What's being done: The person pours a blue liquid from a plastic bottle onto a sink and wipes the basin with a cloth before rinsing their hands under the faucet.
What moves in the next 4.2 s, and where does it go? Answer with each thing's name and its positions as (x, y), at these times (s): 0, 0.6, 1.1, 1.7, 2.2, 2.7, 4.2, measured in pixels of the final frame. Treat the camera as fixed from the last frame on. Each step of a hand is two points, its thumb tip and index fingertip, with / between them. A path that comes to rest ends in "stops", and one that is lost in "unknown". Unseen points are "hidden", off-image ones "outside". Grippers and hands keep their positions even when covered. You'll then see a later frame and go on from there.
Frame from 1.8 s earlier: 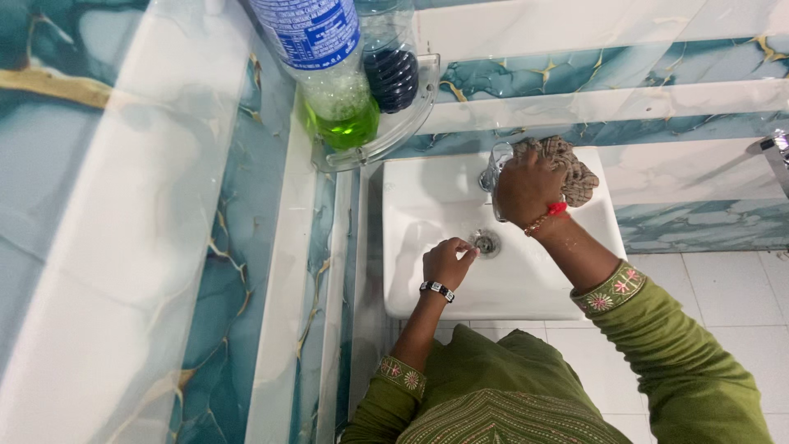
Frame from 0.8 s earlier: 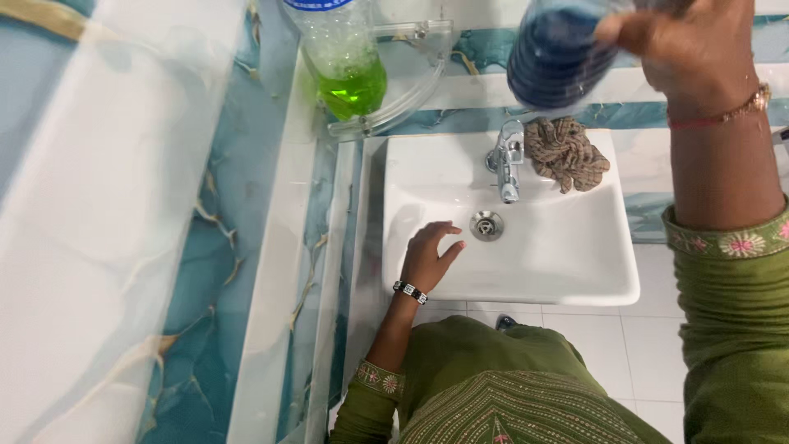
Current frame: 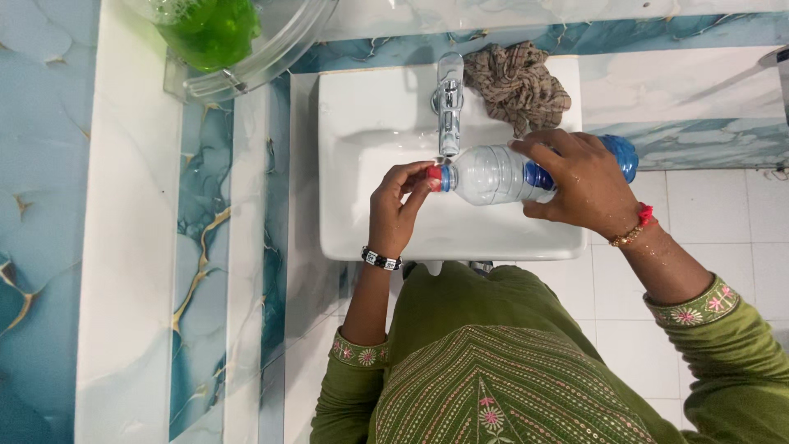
clear plastic bottle of blue liquid: (536, 171) (574, 170) (601, 188) (606, 191) (605, 189) (603, 187) (633, 169)
red bottle cap: (434, 178) (406, 203) (391, 225) (396, 205) (400, 204) (398, 206) (378, 217)
left hand: (431, 180)/(430, 161) (401, 202)/(401, 189) (388, 226)/(388, 212) (395, 211)/(392, 195) (397, 210)/(393, 193) (395, 212)/(393, 196) (376, 221)/(372, 206)
right hand: (529, 207)/(515, 145) (564, 206)/(548, 159) (586, 219)/(567, 178) (587, 219)/(567, 181) (586, 215)/(564, 181) (587, 211)/(561, 178) (606, 192)/(583, 158)

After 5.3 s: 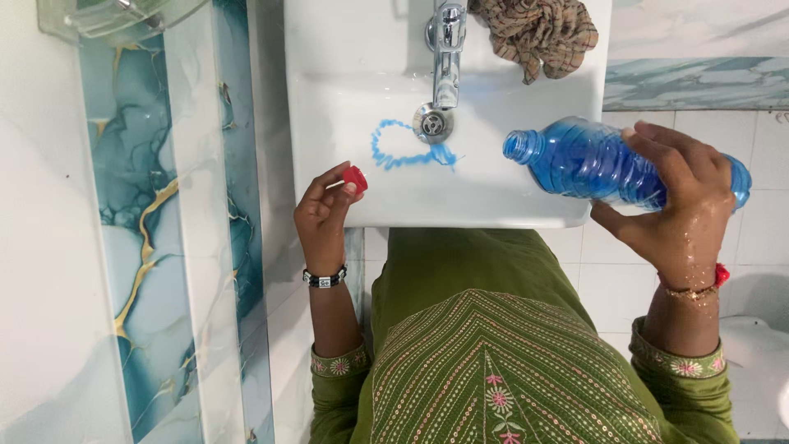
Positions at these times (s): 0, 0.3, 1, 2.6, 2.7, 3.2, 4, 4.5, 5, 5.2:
clear plastic bottle of blue liquid: (626, 168) (563, 191) (537, 165) outside outside hidden hidden hidden hidden hidden
red bottle cap: (354, 180) (430, 175) (410, 187) hidden hidden hidden hidden hidden hidden hidden
brown checked cloth: (540, 30) (540, 30) (540, 30) (540, 30) (540, 30) (513, 112) (402, 104) (512, 87) (438, 136) (503, 97)
left hand: (353, 186)/(345, 166) (426, 192)/(418, 157) (408, 195)/(404, 168) (306, 167)/(310, 161) (306, 162)/(310, 157) (311, 166)/(318, 162) (324, 162)/(339, 165) (334, 172)/(346, 171) stops
right hand: (594, 201)/(625, 142) (551, 222)/(570, 166) (516, 204)/(513, 159) outside outside (515, 133)/(509, 99) (405, 125)/(416, 101) (496, 116)/(505, 91) (456, 153)/(458, 136) (481, 139)/(489, 127)

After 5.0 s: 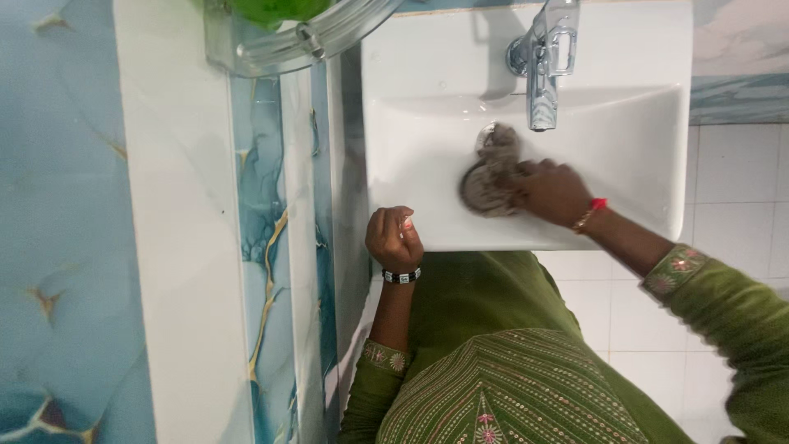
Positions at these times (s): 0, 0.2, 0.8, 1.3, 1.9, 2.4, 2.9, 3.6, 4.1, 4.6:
brown checked cloth: (493, 176) (562, 143) (581, 133) (408, 161) (518, 128) (492, 195) (399, 165) (586, 128) (425, 157) (565, 135)
right hand: (512, 196)/(514, 178) (537, 182)/(544, 170) (565, 163)/(583, 136) (420, 209)/(423, 192) (490, 161)/(519, 123) (501, 217)/(496, 187) (412, 212)/(400, 180) (566, 151)/(581, 135) (432, 191)/(437, 174) (534, 172)/(551, 146)

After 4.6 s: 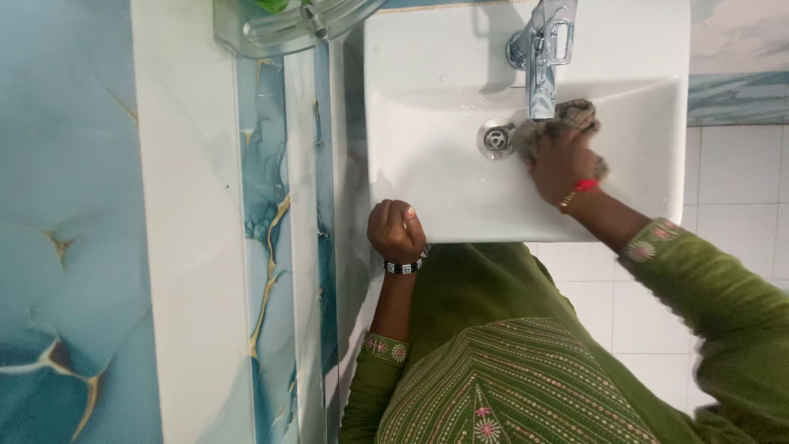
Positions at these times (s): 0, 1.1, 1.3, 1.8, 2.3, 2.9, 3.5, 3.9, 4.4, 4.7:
brown checked cloth: (557, 132) (649, 158) (664, 97) (690, 48) (696, 34) (682, 42) (518, 87) (468, 44) (385, 72) (438, 36)
left hand: (405, 205)/(407, 212) (418, 197)/(403, 185) (414, 199)/(402, 188) (408, 192)/(401, 189) (402, 187)/(397, 186) (399, 189)/(398, 189) (398, 192)/(397, 192) (403, 205)/(401, 203) (402, 210)/(400, 205) (407, 210)/(406, 208)
right hand: (528, 169)/(544, 143) (652, 197)/(650, 166) (658, 135)/(680, 76) (649, 81)/(707, 42) (651, 72)/(698, 48) (616, 72)/(658, 40) (496, 118)/(521, 83) (420, 67)/(437, 31) (393, 105)/(394, 71) (428, 62)/(434, 42)

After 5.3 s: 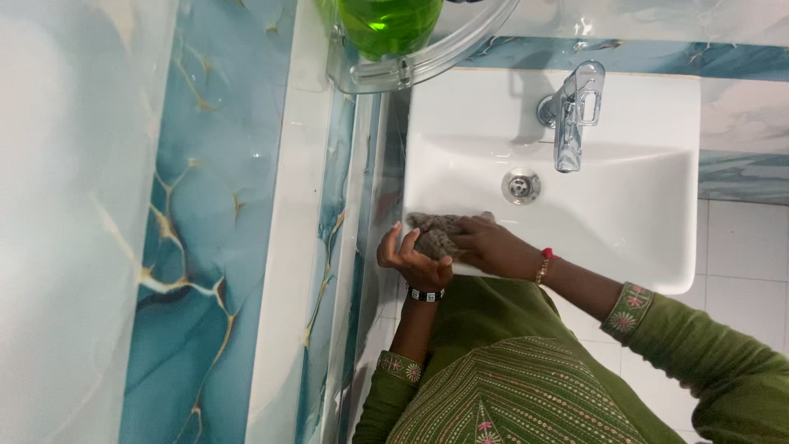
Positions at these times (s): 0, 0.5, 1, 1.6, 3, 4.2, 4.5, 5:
brown checked cloth: (441, 234) (531, 179) (425, 176) (593, 193) (444, 184) (630, 100) (714, 115) (709, 114)
left hand: (446, 261)/(415, 232) (446, 244)/(421, 221) (446, 238)/(422, 220) (447, 238)/(422, 216) (439, 223)/(421, 206) (442, 219)/(423, 206) stops
right hand: (459, 258)/(449, 244) (529, 193)/(536, 174) (434, 207)/(441, 192) (611, 180)/(622, 168) (441, 218)/(442, 183) (626, 100)/(642, 72) (694, 128)/(726, 105) (694, 139)/(724, 115)

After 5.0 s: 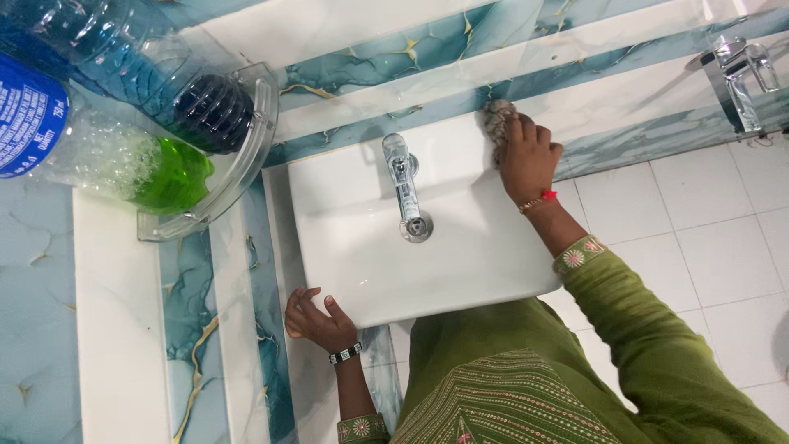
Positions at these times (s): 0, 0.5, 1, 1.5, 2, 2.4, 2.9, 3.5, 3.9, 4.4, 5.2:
brown checked cloth: (499, 126) (519, 131) (504, 145) (440, 204) (488, 230) (478, 226) (417, 243) (400, 246) (429, 244) (388, 242) (464, 130)
chrome faucet lever: (397, 159) (397, 159) (397, 159) (397, 159) (392, 151) (401, 143) stops
left hand: (324, 297)/(316, 290) (321, 290)/(318, 285) (321, 293)/(316, 286) (348, 262)/(340, 258) (399, 156)/(419, 170) (356, 189)/(374, 206) (368, 245)/(367, 243) (334, 290)/(344, 287) (343, 292)/(352, 289) (337, 302)/(347, 296) (319, 304)/(329, 297)
right hand: (501, 146)/(509, 122) (513, 143)/(535, 110) (505, 172)/(503, 141) (448, 214)/(427, 190) (492, 221)/(484, 194) (482, 220)/(470, 194) (416, 239)/(406, 222) (400, 233)/(395, 233) (419, 223)/(413, 214) (389, 228)/(378, 224) (470, 110)/(450, 100)

